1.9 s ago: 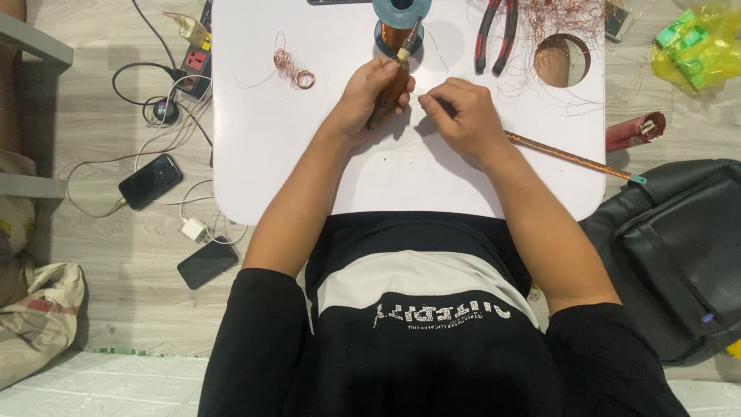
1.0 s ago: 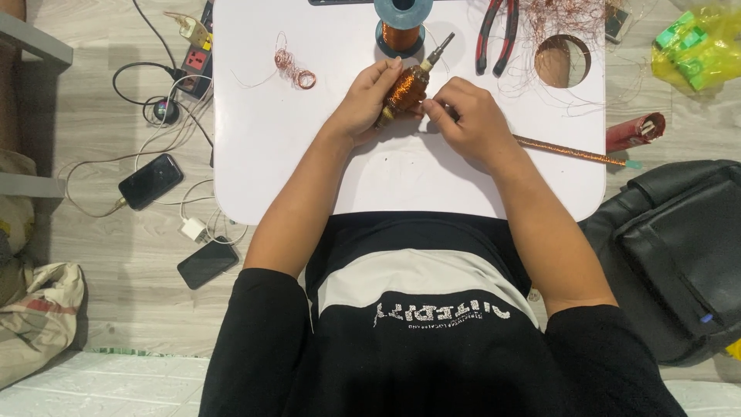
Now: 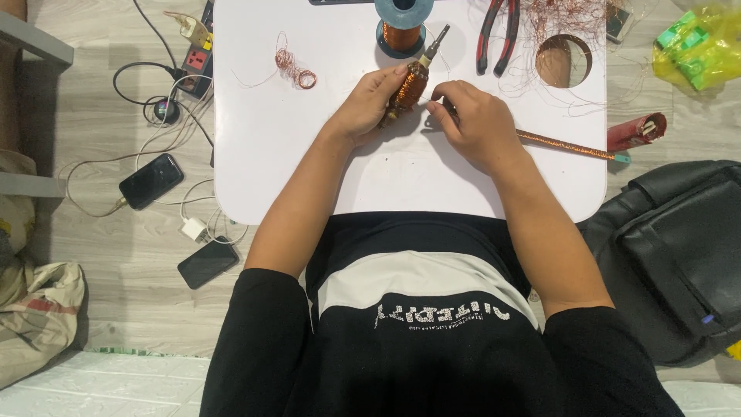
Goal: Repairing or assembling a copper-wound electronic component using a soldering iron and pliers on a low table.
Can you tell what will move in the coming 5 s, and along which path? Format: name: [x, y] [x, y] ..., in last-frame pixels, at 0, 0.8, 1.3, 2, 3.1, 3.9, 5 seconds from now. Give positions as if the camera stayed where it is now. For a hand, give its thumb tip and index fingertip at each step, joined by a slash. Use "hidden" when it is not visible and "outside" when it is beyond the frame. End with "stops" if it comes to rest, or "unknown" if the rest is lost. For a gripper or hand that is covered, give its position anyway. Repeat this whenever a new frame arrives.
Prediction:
teal hacksaw blade wrapped in copper wire: [528, 136] [517, 129] [518, 128] [517, 120] [539, 148] [547, 163] [549, 154]
left hand: [402, 70]/[422, 82] [417, 90]/[403, 71] [417, 84]/[410, 64] [410, 78]/[414, 62] [413, 80]/[418, 66] [409, 76]/[416, 64] [416, 87]/[416, 66]
right hand: [432, 103]/[437, 97] [432, 102]/[435, 95] [439, 97]/[443, 93] [439, 106]/[437, 93] [485, 114]/[483, 100] [481, 142]/[472, 132] [492, 123]/[497, 115]

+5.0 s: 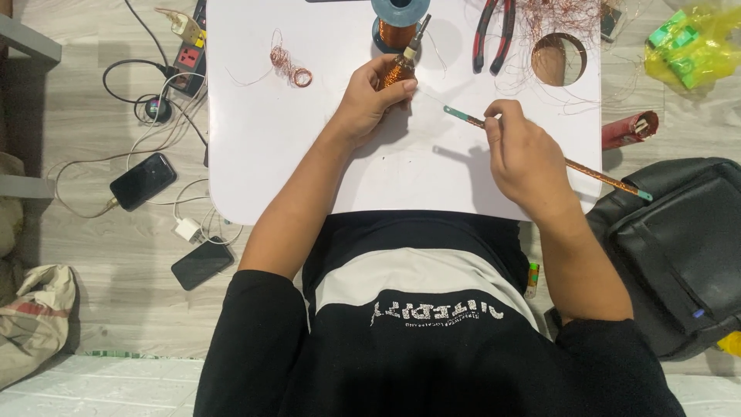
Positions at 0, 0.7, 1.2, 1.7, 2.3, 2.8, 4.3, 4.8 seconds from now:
copper-wound motor armature: [397, 74] [396, 74] [399, 75] [399, 78] [398, 76] [398, 75] [386, 68] [380, 64]
teal hacksaw blade wrapped in copper wire: [546, 153] [550, 155] [527, 164] [565, 160] [542, 157] [556, 145] [534, 101] [524, 107]
left hand: [413, 86]/[413, 64] [413, 83]/[413, 64] [414, 83]/[413, 69] [416, 89]/[414, 70] [415, 83]/[412, 68] [413, 86]/[413, 69] [401, 74]/[399, 55] [393, 67]/[391, 47]
right hand: [490, 122]/[494, 114] [483, 134]/[485, 129] [484, 130]/[487, 113] [488, 134]/[491, 129] [489, 127]/[488, 117] [489, 121]/[489, 111] [482, 77]/[484, 73] [465, 98]/[469, 93]

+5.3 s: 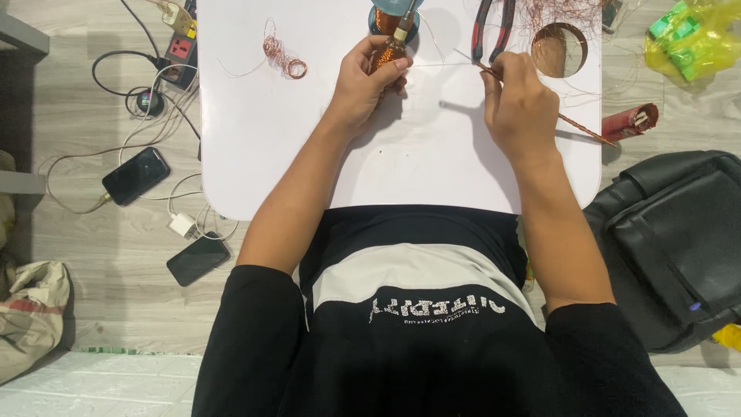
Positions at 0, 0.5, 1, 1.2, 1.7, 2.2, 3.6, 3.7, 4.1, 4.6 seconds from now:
teal hacksaw blade wrapped in copper wire: [536, 100] [532, 101] [535, 110] [539, 102] [521, 118] [531, 107] [541, 112] stops
right hand: [489, 72]/[497, 66] [466, 93]/[473, 91] [490, 73]/[496, 70] [492, 74]/[492, 63] [461, 98]/[468, 93] [480, 80]/[488, 78] [489, 71]/[497, 70] [492, 69]/[498, 70] stops

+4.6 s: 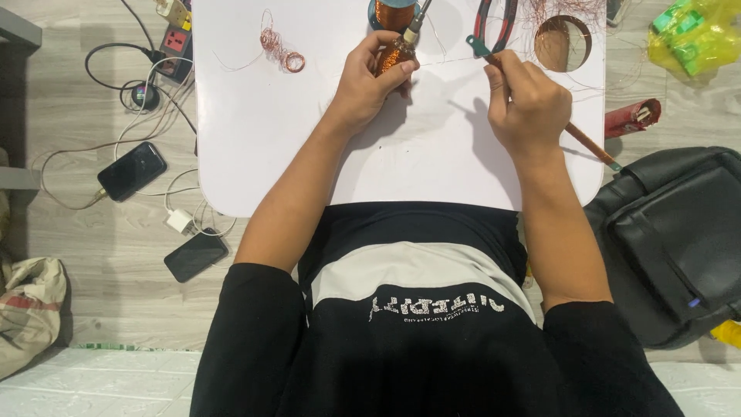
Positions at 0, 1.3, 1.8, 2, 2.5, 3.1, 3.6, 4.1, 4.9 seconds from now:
copper-wound motor armature: [396, 57] [398, 60] [384, 50] [386, 51] [399, 60] [393, 68] [398, 71] [398, 74] [403, 79]
teal hacksaw blade wrapped in copper wire: [544, 105] [528, 116] stops
left hand: [413, 66]/[409, 44] [418, 70]/[406, 42] [395, 51]/[396, 28] [396, 52]/[398, 29] [390, 44]/[389, 8] [387, 41]/[409, 46] [424, 85]/[427, 52] [417, 73]/[421, 80] [432, 91]/[428, 92]
right hand: [494, 60]/[496, 59] [458, 105]/[467, 112] [456, 105]/[460, 107] [457, 104]/[462, 107] [458, 101]/[462, 102] [451, 104]/[456, 101] [454, 104]/[456, 99] [453, 104]/[456, 99] [470, 88]/[466, 86]

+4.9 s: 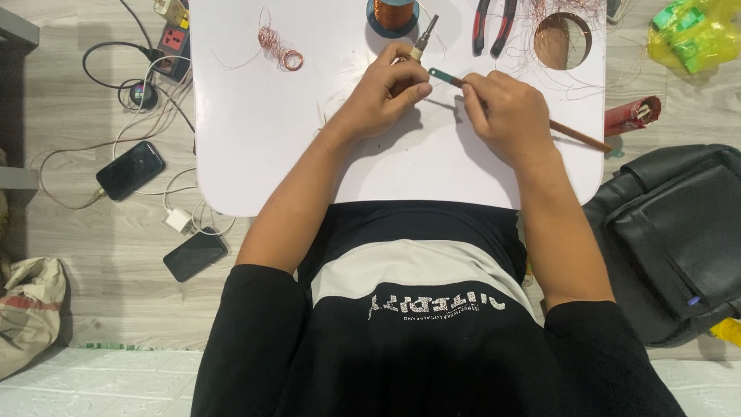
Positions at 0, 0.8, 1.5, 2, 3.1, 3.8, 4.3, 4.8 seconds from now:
copper-wound motor armature: [402, 76] [406, 83] [405, 82] [398, 84] [381, 69] [378, 70] [384, 78] [389, 77]
teal hacksaw blade wrapped in copper wire: [526, 112] [529, 102] [536, 105] [567, 142] [554, 143] [584, 162] [592, 113] [620, 159]
left hand: [431, 89]/[427, 89] [433, 93]/[431, 99] [432, 87]/[433, 95] [420, 90]/[419, 97] [401, 65]/[401, 74] [399, 69]/[396, 79] [404, 76]/[400, 86] [405, 68]/[402, 78]
right hand: [470, 86]/[465, 84] [483, 64]/[484, 63] [496, 60]/[495, 60] [496, 101]/[498, 104] [507, 124]/[502, 122] [521, 147]/[511, 137] [571, 87]/[565, 82] [536, 122]/[538, 116]

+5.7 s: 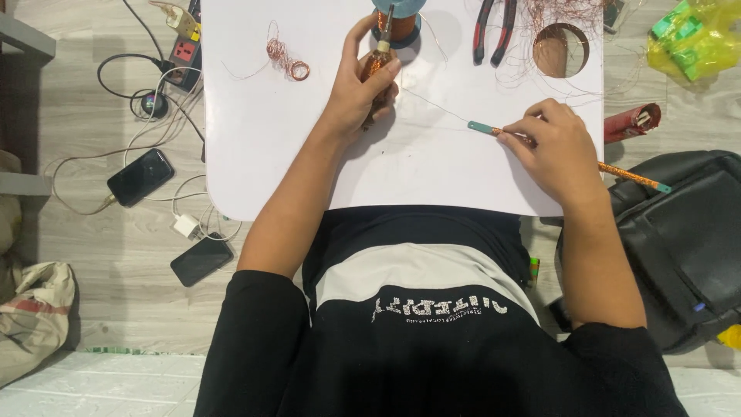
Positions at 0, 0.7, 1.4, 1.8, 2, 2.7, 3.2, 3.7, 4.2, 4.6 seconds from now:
copper-wound motor armature: [377, 74] [376, 72] [388, 74] [397, 78] [391, 75] [402, 76] [397, 73] [400, 73] [395, 74] [394, 72]
teal hacksaw blade wrapped in copper wire: [567, 156] [555, 140] [552, 142] [552, 140] [548, 137] [538, 131] [528, 134] [524, 133] [519, 126] [508, 120]
left hand: [397, 65]/[375, 14] [392, 61]/[384, 41] [389, 56]/[398, 33] [378, 48]/[409, 54] [402, 72]/[395, 60] [386, 53]/[408, 55] [404, 70]/[401, 62] [399, 65]/[405, 54] [387, 53]/[402, 60] [402, 70]/[402, 63]
right hand: [503, 137]/[507, 131] [421, 94]/[414, 98] [421, 94]/[418, 94] [416, 97]/[415, 97] [418, 97]/[418, 99] [418, 96]/[418, 97] [419, 95]/[420, 98] [421, 96]/[420, 96] [420, 99]/[420, 94] [423, 97]/[423, 86]

